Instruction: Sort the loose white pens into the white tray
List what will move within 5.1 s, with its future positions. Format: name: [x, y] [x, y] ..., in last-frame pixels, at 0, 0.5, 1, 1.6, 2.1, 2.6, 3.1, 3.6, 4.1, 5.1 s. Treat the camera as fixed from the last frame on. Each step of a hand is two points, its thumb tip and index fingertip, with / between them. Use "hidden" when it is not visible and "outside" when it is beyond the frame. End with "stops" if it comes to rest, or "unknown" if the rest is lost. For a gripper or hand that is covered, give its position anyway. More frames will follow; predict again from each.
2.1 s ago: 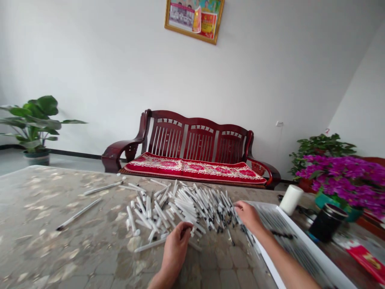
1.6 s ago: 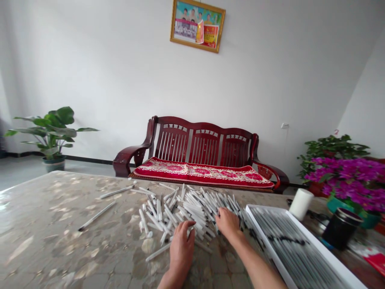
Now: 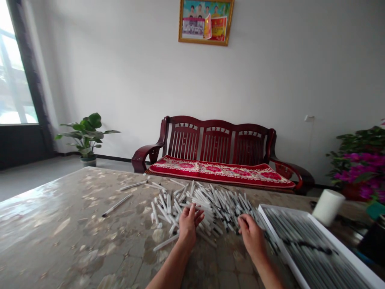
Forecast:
bunch of white pens with black tips: hidden [232, 222] [218, 223] [205, 230] [208, 223] [213, 219] [213, 219] [210, 220] [210, 219] [212, 217]
left hand: [195, 202]/[194, 206] [195, 201]/[194, 206] [213, 212]/[210, 218] [212, 222]/[208, 227] [206, 212]/[204, 215] [209, 215]/[206, 216] stops
right hand: [240, 218]/[237, 221] [235, 219]/[234, 224] [226, 221]/[228, 228] [239, 225]/[234, 223] [229, 229]/[229, 231] [229, 221]/[229, 221] [228, 228]/[224, 226] [218, 237]/[216, 234] [219, 226]/[219, 229] [225, 218]/[224, 216]

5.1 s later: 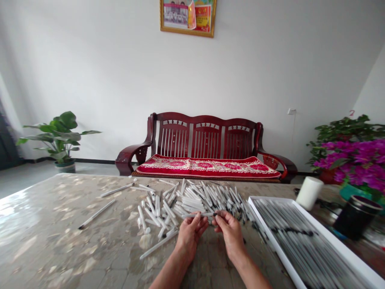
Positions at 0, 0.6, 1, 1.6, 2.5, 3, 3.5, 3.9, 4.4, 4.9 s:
bunch of white pens with black tips: [203, 215] [203, 216] [205, 218] [206, 218] [206, 218] [207, 218] [212, 241] [202, 220] [200, 216] [200, 217]
left hand: [201, 213]/[199, 215] [203, 213]/[199, 215] [205, 216]/[201, 216] [205, 215]/[202, 217] [206, 215]/[202, 219] [209, 218]/[204, 220] [217, 229]/[219, 241] [205, 215]/[203, 216] [203, 213]/[199, 214] [202, 212]/[199, 214]
right hand: [216, 215]/[215, 213] [216, 216]/[213, 217] [218, 215]/[216, 224] [219, 214]/[217, 224] [220, 214]/[217, 227] [217, 215]/[218, 227] [219, 213]/[220, 226] [252, 218]/[243, 209] [253, 221]/[246, 217] [253, 220]/[248, 219]

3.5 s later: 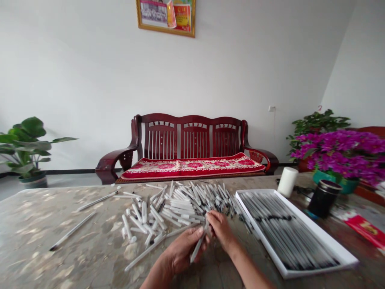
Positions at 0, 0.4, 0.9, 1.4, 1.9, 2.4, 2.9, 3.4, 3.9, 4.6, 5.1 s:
bunch of white pens with black tips: [200, 240] [190, 220] [188, 217] [188, 218] [186, 218] [194, 218] [193, 218] [195, 218] [198, 215] [242, 207] [267, 203]
left hand: [204, 227]/[207, 239] [193, 215]/[191, 216] [190, 213]/[188, 215] [190, 213]/[187, 215] [189, 213]/[186, 215] [190, 213]/[186, 215] [190, 214]/[188, 215] [190, 214]/[188, 215] [198, 221]/[196, 217] [199, 223]/[198, 218] [197, 217]/[195, 215]
right hand: [207, 211]/[208, 224] [239, 211]/[230, 205] [240, 214]/[233, 212] [240, 213]/[236, 213] [216, 213]/[211, 212] [209, 216]/[204, 216] [204, 219]/[202, 219] [205, 215]/[205, 218] [199, 213]/[198, 212] unknown

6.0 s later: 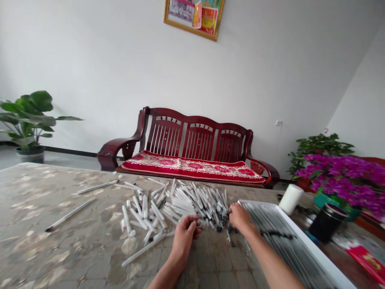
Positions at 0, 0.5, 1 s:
white pen with black tip: [226, 201] [226, 201] [210, 222]
right hand: [234, 213]/[229, 212] [228, 205]/[229, 209] [217, 221]/[216, 226]

